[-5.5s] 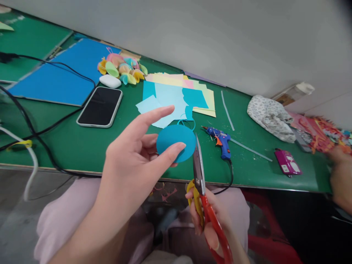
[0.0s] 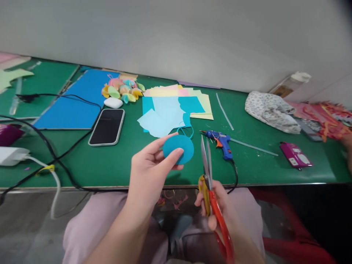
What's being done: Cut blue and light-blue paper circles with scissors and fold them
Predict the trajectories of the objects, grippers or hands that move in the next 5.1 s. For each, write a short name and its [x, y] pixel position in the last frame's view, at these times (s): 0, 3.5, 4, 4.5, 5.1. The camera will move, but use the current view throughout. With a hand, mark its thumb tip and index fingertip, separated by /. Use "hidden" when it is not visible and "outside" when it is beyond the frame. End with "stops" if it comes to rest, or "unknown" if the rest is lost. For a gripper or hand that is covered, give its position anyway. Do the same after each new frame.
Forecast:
blue paper circle: [179, 150] [197, 163] [196, 163] [194, 161] [193, 161]
left hand: [184, 148]/[176, 134] [202, 163]/[197, 150] [201, 161]/[196, 148] [200, 160]/[192, 145] [198, 158]/[190, 143]

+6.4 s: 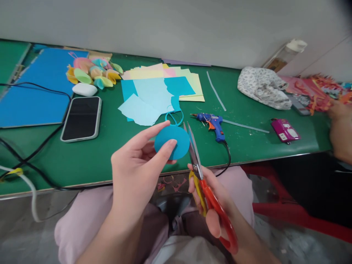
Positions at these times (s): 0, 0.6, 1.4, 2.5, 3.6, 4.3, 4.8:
blue paper circle: [172, 142] [168, 141] [172, 146] [184, 149] [201, 216] [202, 262] [217, 256]
scissors with red and yellow handles: [201, 178] [200, 180] [204, 179] [274, 166] [270, 244] outside [266, 252]
left hand: [176, 140]/[168, 123] [168, 140]/[160, 120] [175, 141]/[165, 120] [186, 152]/[183, 149] [207, 220]/[198, 199] outside/[185, 205] outside/[190, 193]
right hand: [200, 189]/[188, 168] [193, 189]/[185, 171] [205, 212]/[188, 167] [271, 172]/[261, 151] outside/[228, 202] unknown

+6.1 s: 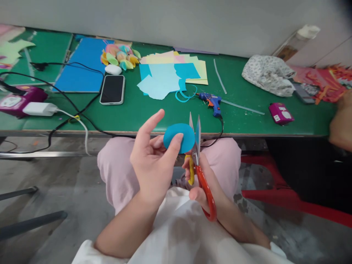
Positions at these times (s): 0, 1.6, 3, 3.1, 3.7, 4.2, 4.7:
blue paper circle: [179, 139] [177, 137] [170, 134] [168, 135] [173, 138] [176, 139] [175, 140]
left hand: [181, 134]/[160, 113] [179, 133]/[157, 110] [173, 130]/[150, 107] [173, 130]/[149, 107] [177, 134]/[156, 109] [180, 138]/[161, 110] [180, 136]/[160, 110]

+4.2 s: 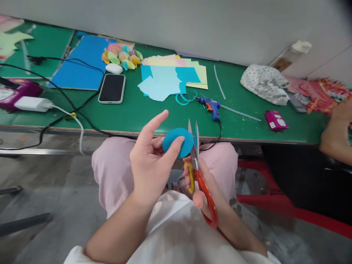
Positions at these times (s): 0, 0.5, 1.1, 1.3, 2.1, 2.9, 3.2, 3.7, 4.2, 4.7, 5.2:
blue paper circle: [178, 142] [177, 143] [175, 142] [175, 141] [178, 142] [194, 148] [187, 151] [190, 150] [172, 138] [177, 139] [173, 137]
scissors with red and yellow handles: [196, 169] [196, 170] [196, 171] [196, 171] [204, 160] [220, 145] [214, 145] [218, 145] [193, 165] [192, 164] [189, 166]
left hand: [182, 141]/[164, 112] [181, 140]/[164, 112] [181, 137]/[162, 111] [181, 137]/[161, 111] [182, 137]/[177, 126] [184, 147]/[181, 126] [189, 153]/[187, 151] [194, 150]/[192, 148] [176, 136]/[175, 136] [179, 138]/[178, 138] [177, 134]/[175, 135]
right hand: [199, 192]/[181, 162] [187, 199]/[182, 165] [187, 180]/[183, 170] [187, 188]/[184, 171] [197, 170]/[192, 154] [203, 150]/[208, 138] [201, 147]/[203, 140] [199, 150]/[205, 140] [188, 191]/[182, 158] [185, 188]/[181, 156] [183, 196]/[178, 161]

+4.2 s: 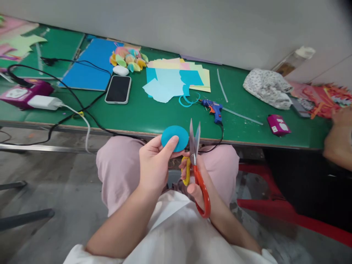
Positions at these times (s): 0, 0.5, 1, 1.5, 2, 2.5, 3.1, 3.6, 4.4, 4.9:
left hand: [179, 137]/[178, 137] [181, 138]/[180, 139] [179, 135]/[178, 136] [183, 137]/[181, 139] [182, 137]/[179, 136] [182, 137]/[179, 133] [182, 137]/[177, 131] [182, 135]/[177, 129] [180, 134]/[176, 128] [178, 134]/[173, 124]
right hand: [189, 189]/[184, 158] [186, 187]/[182, 156] [184, 195]/[180, 161] [185, 185]/[180, 160] [187, 183]/[182, 162] [187, 181]/[182, 161] [189, 181]/[183, 162] [188, 182]/[182, 163] [190, 184]/[184, 165] [190, 185]/[184, 167]

